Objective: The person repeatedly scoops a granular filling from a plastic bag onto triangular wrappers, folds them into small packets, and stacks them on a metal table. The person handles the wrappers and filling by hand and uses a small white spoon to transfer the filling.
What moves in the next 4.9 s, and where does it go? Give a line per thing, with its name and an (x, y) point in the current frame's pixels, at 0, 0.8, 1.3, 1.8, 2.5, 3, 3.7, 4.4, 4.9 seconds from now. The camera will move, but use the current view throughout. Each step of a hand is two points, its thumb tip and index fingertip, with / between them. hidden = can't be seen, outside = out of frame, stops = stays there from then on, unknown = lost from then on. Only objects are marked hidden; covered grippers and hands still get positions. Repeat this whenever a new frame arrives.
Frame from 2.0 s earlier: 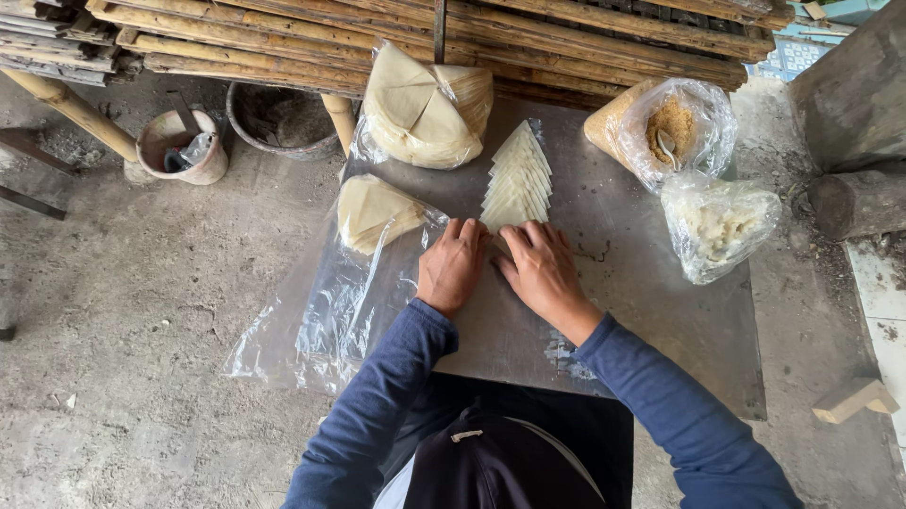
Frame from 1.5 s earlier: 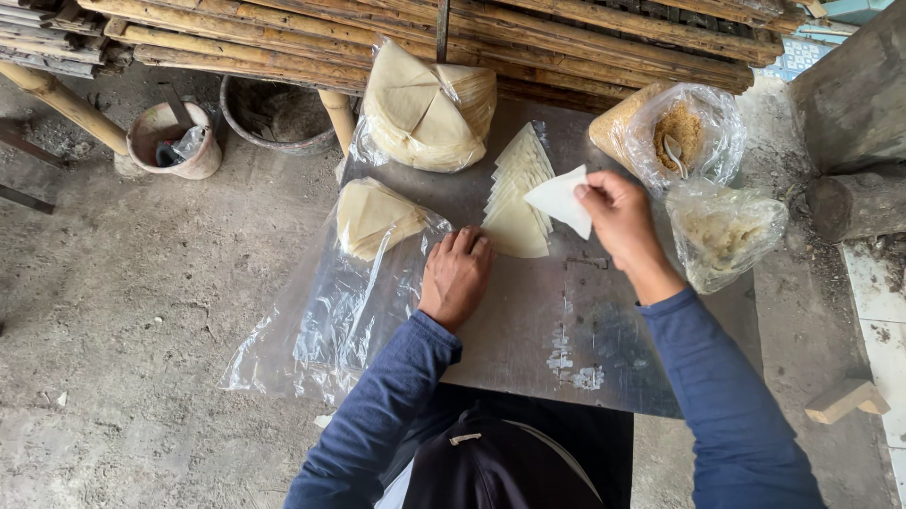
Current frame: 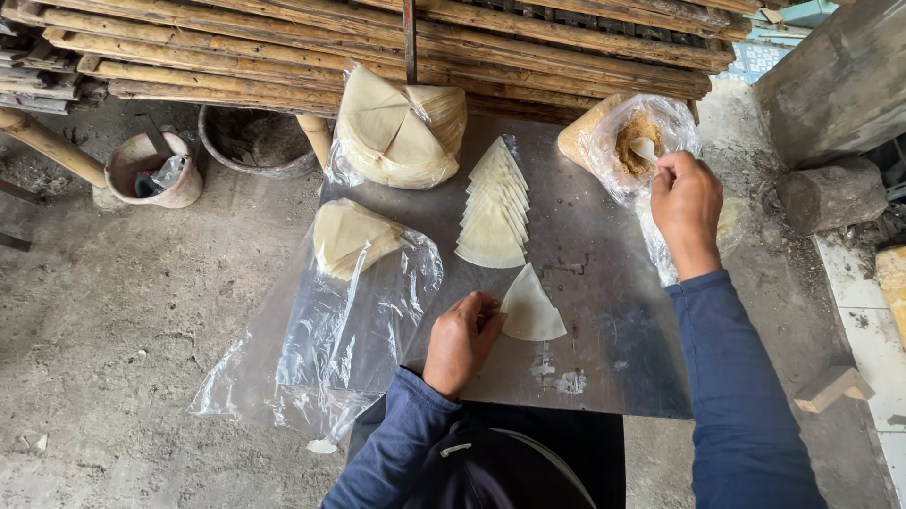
small white spoon: (648, 154) (645, 163) (666, 160) (585, 277) (543, 318) (580, 285) (653, 163) stops
left hand: (503, 318)/(493, 304) (502, 318)/(492, 305) (500, 317)/(490, 304) (496, 314)/(487, 302) (491, 316)/(486, 303) (494, 317)/(489, 304) (500, 316)/(498, 307) (511, 316)/(513, 301) (515, 321)/(511, 297)
right hand: (659, 170)/(661, 167) (665, 176)/(661, 174) (692, 177)/(687, 171) (620, 294)/(612, 288) (581, 343)/(570, 326) (619, 311)/(618, 299) (591, 294)/(587, 274) (562, 329)/(555, 315) (558, 328)/(550, 316)

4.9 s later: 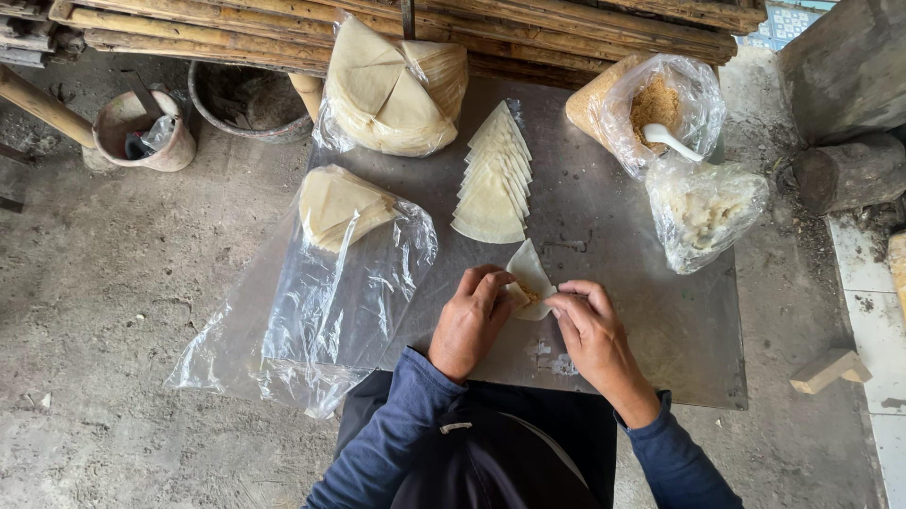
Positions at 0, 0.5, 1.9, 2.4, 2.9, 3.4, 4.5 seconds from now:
triangular pastry wrapper: (529, 284) (523, 274) (523, 270) (524, 269) (525, 268) (525, 262) (524, 255)
left hand: (513, 303)/(510, 278) (512, 304)/(513, 288) (519, 321)/(516, 288) (514, 297)/(515, 284) (519, 276)/(516, 263) (516, 293)/(515, 271) (518, 267)/(511, 259)
right hand: (558, 311)/(550, 299) (534, 310)/(530, 287) (535, 305)/(528, 289) (536, 293)/(532, 280) (537, 281)/(537, 268) (527, 290)/(530, 281) (528, 275)/(531, 268)

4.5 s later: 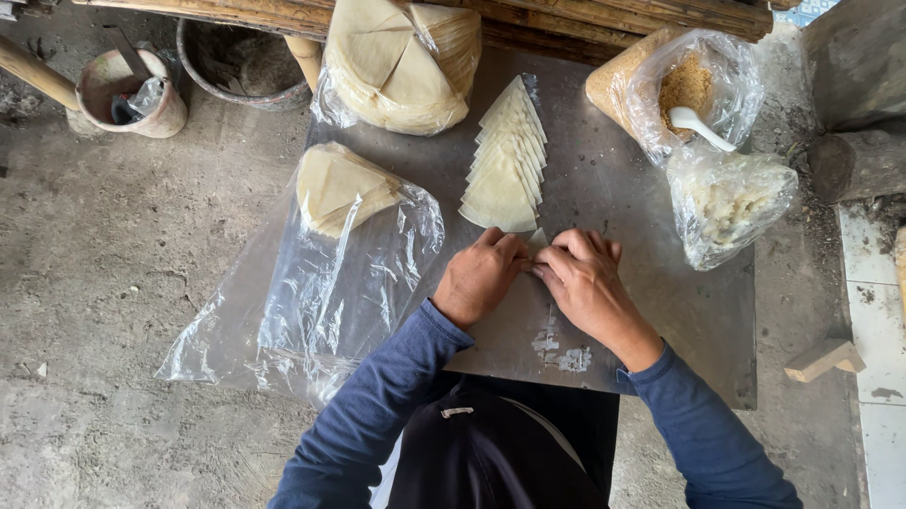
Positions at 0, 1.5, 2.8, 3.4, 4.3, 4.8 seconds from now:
clear plastic bag with small stack of wrappers: (327, 249) (327, 249) (327, 249) (327, 249) (342, 234) (348, 217)
left hand: (526, 263)/(519, 253) (527, 252)/(523, 242) (488, 270)/(491, 245) (444, 257)/(447, 230) (295, 275)/(290, 273) (311, 276)/(319, 249)
right hand: (536, 272)/(541, 264) (546, 261)/(545, 248) (538, 271)/(540, 259) (526, 360)/(524, 356) (429, 359)/(413, 342) (349, 288)/(330, 262)

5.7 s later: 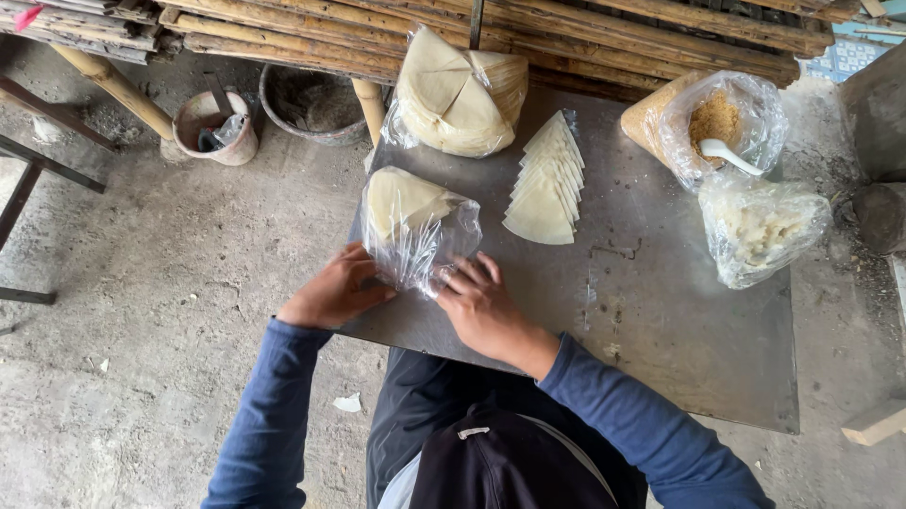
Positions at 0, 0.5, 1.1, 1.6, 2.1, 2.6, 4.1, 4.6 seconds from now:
triangular pastry wrapper: (539, 213) (539, 213) (539, 213) (544, 207) (553, 203) (563, 202) (582, 291) (583, 291)
left hand: (391, 298)/(395, 275) (430, 313)/(434, 268) (499, 330)/(494, 299) (535, 298)/(516, 251) (547, 275)/(529, 221) (549, 266)/(533, 223) (551, 297)/(543, 284) (549, 297)/(541, 289)
right hand: (446, 301)/(432, 286) (442, 333)/(423, 308) (537, 242)/(531, 230) (534, 247)/(533, 239) (569, 192)/(567, 194) (569, 186)/(573, 177) (705, 224)/(708, 204) (753, 162)/(750, 151)

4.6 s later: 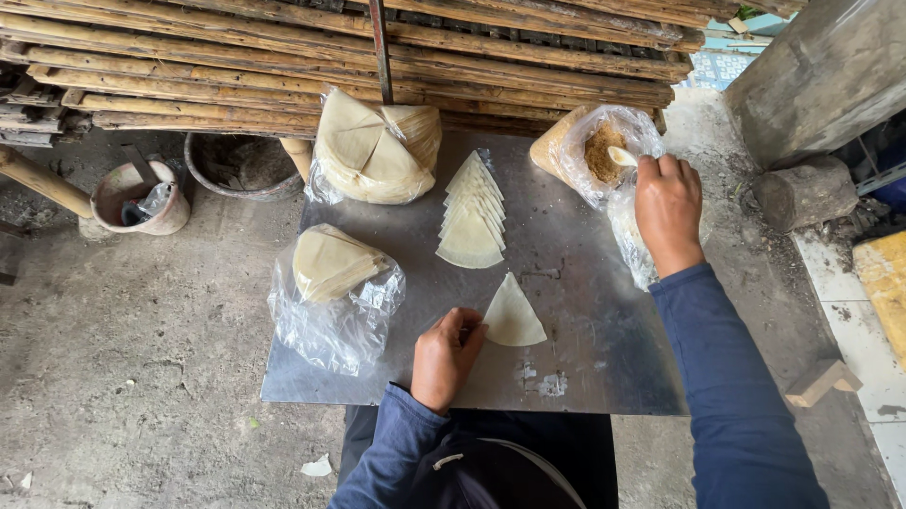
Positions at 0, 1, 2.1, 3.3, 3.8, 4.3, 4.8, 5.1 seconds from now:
small white spoon: (627, 158) (630, 175) (516, 322) (571, 255) (602, 166) stops
right hand: (649, 176)/(645, 166) (661, 192)/(655, 185) (553, 348)/(543, 330) (611, 280)/(613, 270) (597, 235)/(592, 208) (530, 336)/(529, 326) (533, 326)/(529, 310) (529, 330)/(522, 314)

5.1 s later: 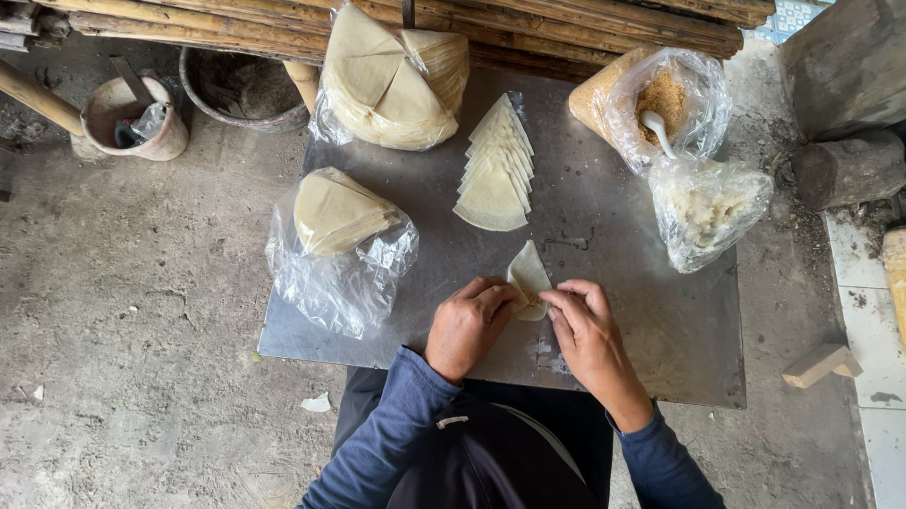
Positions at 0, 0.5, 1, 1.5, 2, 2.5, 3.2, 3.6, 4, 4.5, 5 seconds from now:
triangular pastry wrapper: (528, 284) (526, 279) (526, 280) (526, 277) (526, 272) (527, 274) (525, 268) (523, 266) stops
left hand: (513, 307)/(514, 294) (513, 308)/(514, 294) (512, 308)/(517, 295) (512, 311)/(519, 295) (515, 301)/(514, 289) (518, 282)/(519, 273) (515, 294)/(516, 280) (510, 285)/(515, 277) (513, 282)/(513, 277) (515, 286)/(511, 272) (514, 275)/(512, 267)
right hand: (553, 310)/(547, 292) (538, 313)/(534, 300) (536, 319)/(531, 304) (536, 316)/(532, 302) (536, 303)/(532, 289) (537, 290)/(535, 283) (526, 299)/(530, 290) (522, 303)/(525, 290) (524, 297)/(527, 284) (527, 288)/(528, 278) (527, 285)/(529, 278)

